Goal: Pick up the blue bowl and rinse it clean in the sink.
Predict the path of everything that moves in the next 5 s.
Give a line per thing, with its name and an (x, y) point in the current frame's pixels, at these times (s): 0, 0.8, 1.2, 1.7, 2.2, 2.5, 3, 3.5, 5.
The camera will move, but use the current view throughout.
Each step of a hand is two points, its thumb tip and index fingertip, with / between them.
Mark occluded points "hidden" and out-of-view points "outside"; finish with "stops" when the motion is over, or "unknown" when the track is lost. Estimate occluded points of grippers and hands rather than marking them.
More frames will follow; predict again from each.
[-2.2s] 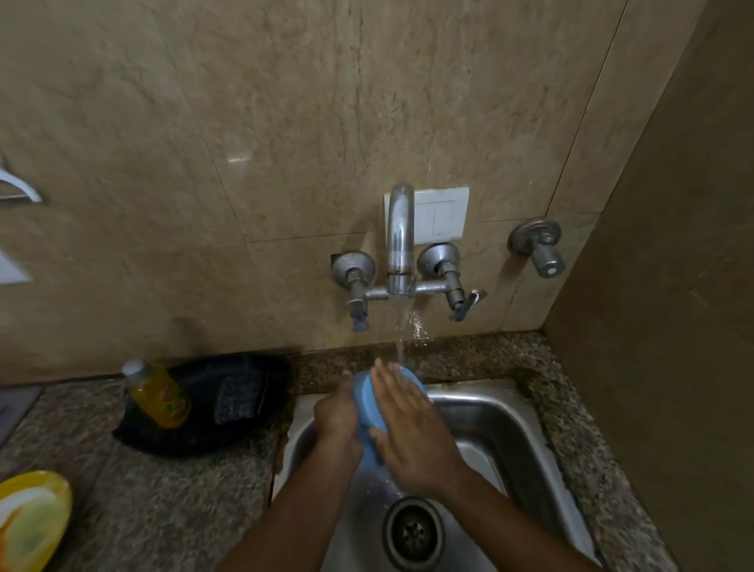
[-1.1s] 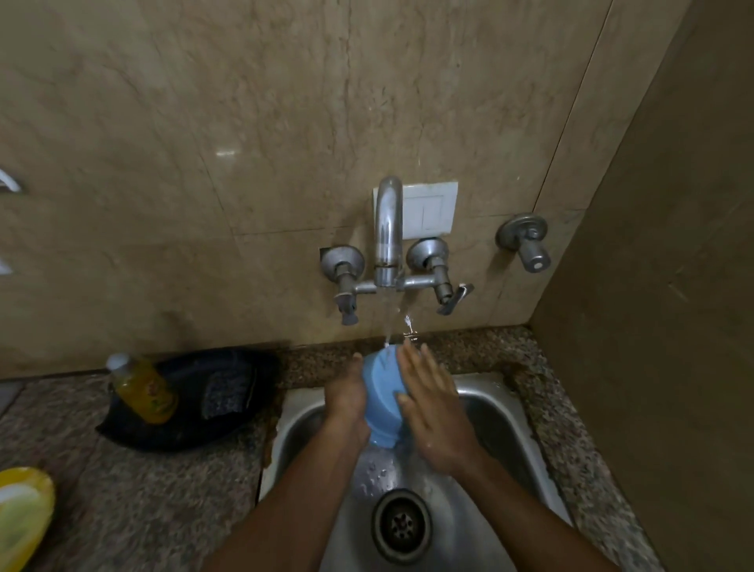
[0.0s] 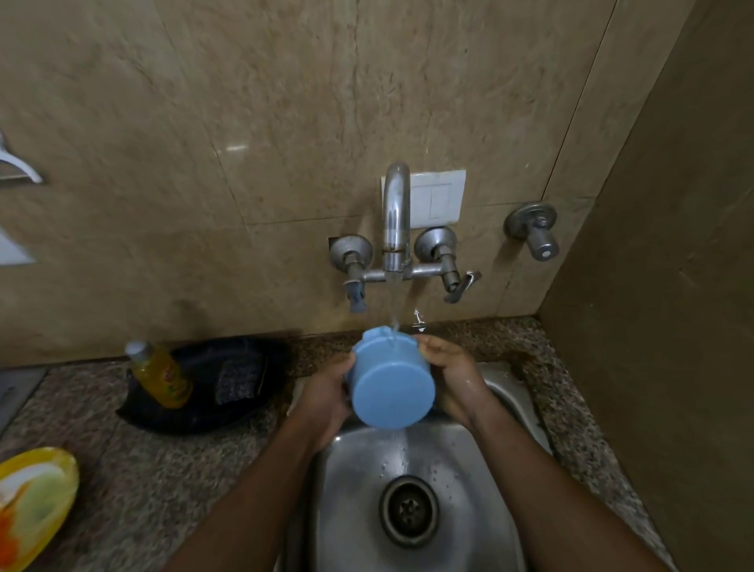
blue plastic bowl: (391, 379) (405, 359) (400, 365) (407, 393) (404, 374) (407, 387) (405, 389) (372, 460) (365, 436)
left hand: (352, 356)/(368, 357) (374, 369)/(383, 369) (365, 375)/(374, 363) (362, 350)/(390, 380) (380, 368)/(390, 358) (371, 352)/(387, 361) (369, 359)/(386, 359) (336, 432)/(350, 406) (327, 455)/(340, 388)
right hand: (419, 345)/(405, 342) (435, 355)/(424, 352) (435, 367)/(415, 361) (437, 352)/(433, 362) (430, 383)/(423, 361) (445, 343)/(439, 336) (449, 291)/(454, 291) (401, 457)/(385, 421) (412, 475)/(391, 407)

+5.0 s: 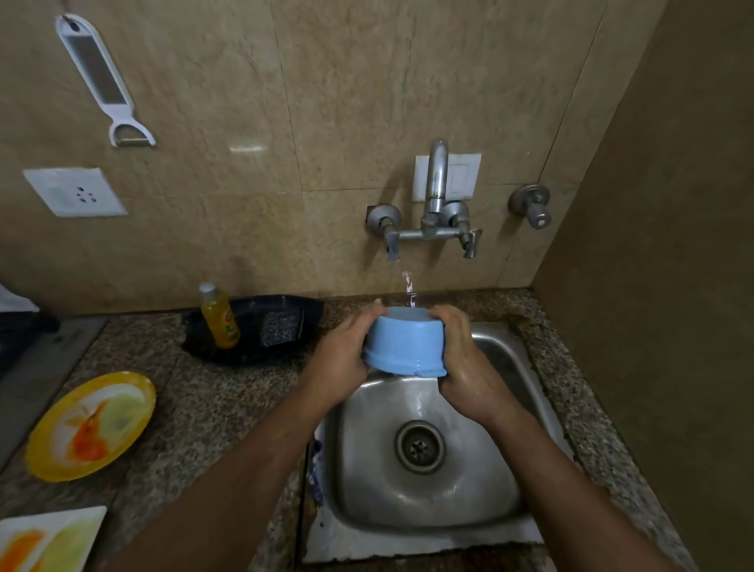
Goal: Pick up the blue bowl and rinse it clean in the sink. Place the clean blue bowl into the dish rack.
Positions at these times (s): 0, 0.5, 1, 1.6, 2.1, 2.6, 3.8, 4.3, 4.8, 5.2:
blue plastic bowl: (405, 342) (400, 340) (398, 340) (400, 343) (314, 364) (52, 396) outside outside stops
left hand: (373, 361)/(387, 307) (364, 364)/(376, 311) (372, 377)/(370, 316) (375, 376)/(374, 328) (294, 394)/(277, 347) outside outside outside outside outside
right hand: (440, 370)/(428, 317) (432, 369)/(427, 303) (434, 360)/(423, 299) (428, 362)/(423, 305) (316, 368)/(324, 321) (31, 427)/(50, 347) outside outside outside (72, 508)/(97, 501)

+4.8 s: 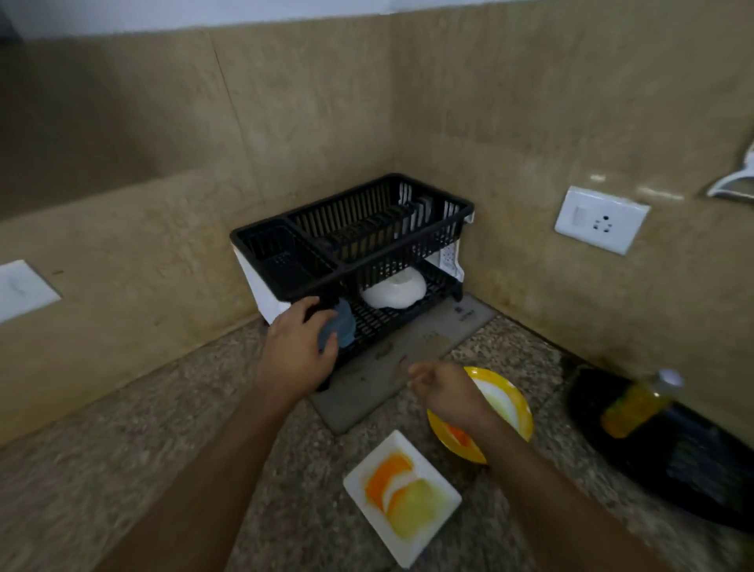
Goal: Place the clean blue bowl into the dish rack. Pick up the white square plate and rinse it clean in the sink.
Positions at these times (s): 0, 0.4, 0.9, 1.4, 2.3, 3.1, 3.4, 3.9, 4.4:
white square plate: (402, 496) (402, 496) (410, 496) outside outside outside outside outside outside
left hand: (333, 335)/(329, 314) (342, 450)/(343, 440) (364, 483)/(364, 487) outside outside outside outside outside outside
right hand: (413, 378)/(408, 380) (464, 495)/(490, 517) (449, 506)/(463, 497) outside outside outside outside outside outside

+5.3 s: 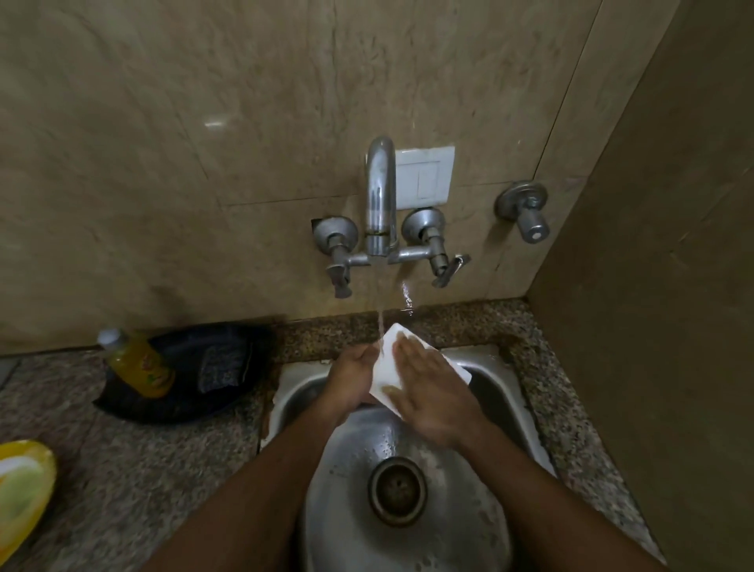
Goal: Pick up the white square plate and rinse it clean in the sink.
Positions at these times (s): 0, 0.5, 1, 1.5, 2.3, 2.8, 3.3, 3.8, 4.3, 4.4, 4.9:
white square plate: (406, 368) (397, 377) (393, 364) (406, 381) (401, 382) (388, 389) (383, 393) (379, 378) (370, 376) (370, 382) (363, 362)
left hand: (372, 345)/(387, 357) (394, 325)/(393, 344) (358, 344)/(367, 348) (380, 347)/(389, 349) (371, 345)/(390, 360) (362, 339)/(380, 347) (354, 344)/(363, 353) (351, 340)/(360, 350) (343, 335)/(352, 345) (342, 340)/(351, 351) (333, 322)/(345, 340)
right hand: (387, 387)/(398, 342) (421, 371)/(418, 359) (414, 373)/(414, 360) (394, 384)/(405, 339) (375, 400)/(373, 354) (375, 397)/(368, 351) (386, 390)/(387, 342) (376, 403)/(382, 352) (379, 413)/(386, 362) (382, 403)/(389, 356) (374, 410)/(376, 361)

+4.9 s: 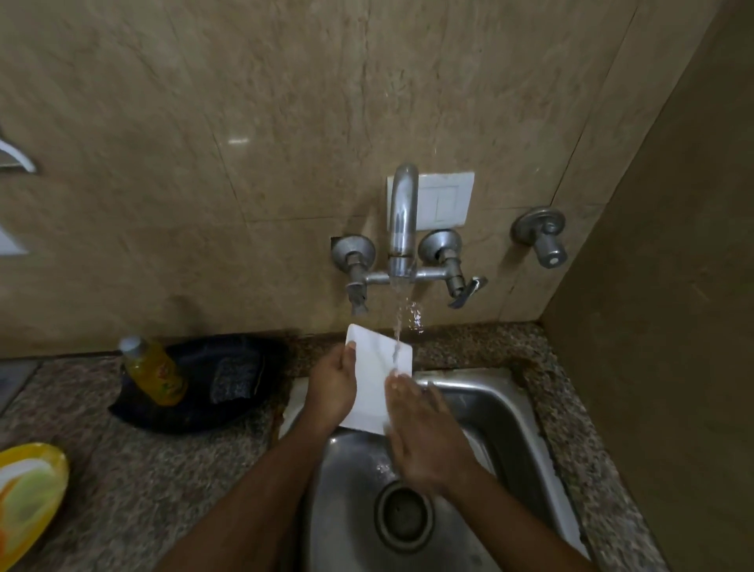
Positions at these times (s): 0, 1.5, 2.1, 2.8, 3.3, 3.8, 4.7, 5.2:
white square plate: (376, 380) (433, 371) (444, 369) (418, 381) (395, 370) (408, 386) (422, 391) (387, 403)
left hand: (348, 339)/(359, 357) (395, 335)/(415, 353) (406, 339)/(435, 356) (381, 349)/(400, 357) (359, 335)/(369, 336) (372, 351)/(378, 349) (374, 345)/(396, 374) (366, 379)/(373, 374)
right hand: (385, 430)/(389, 380) (410, 436)/(398, 375) (408, 415)/(407, 355) (398, 414)/(388, 358) (385, 444)/(371, 390) (394, 434)/(385, 378) (449, 391)/(444, 385) (428, 451)/(417, 393)

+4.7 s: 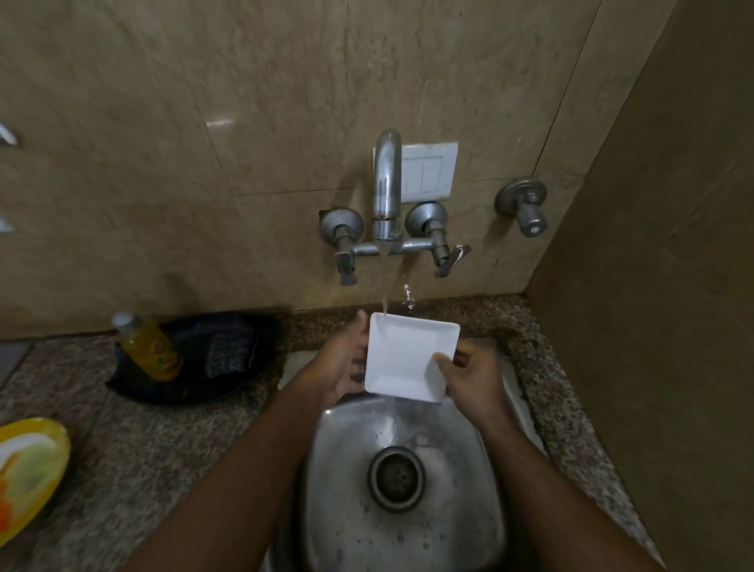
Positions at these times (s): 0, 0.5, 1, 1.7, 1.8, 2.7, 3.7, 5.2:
white square plate: (410, 357) (377, 370) (383, 342) (390, 337) (394, 340) (381, 373) (361, 345) (414, 336)
left hand: (364, 314)/(385, 342) (357, 348)/(364, 344) (365, 330)/(371, 319) (370, 327)/(374, 313) (376, 331)/(382, 316) (369, 364)/(369, 347) (330, 334)/(339, 320) (378, 309)/(397, 310)
right hand: (436, 357)/(431, 352) (416, 412)/(406, 360) (368, 365)/(372, 320) (383, 394)/(382, 345) (401, 378)/(406, 333) (382, 364)/(384, 322) (412, 357)/(397, 340) (447, 355)/(432, 346)

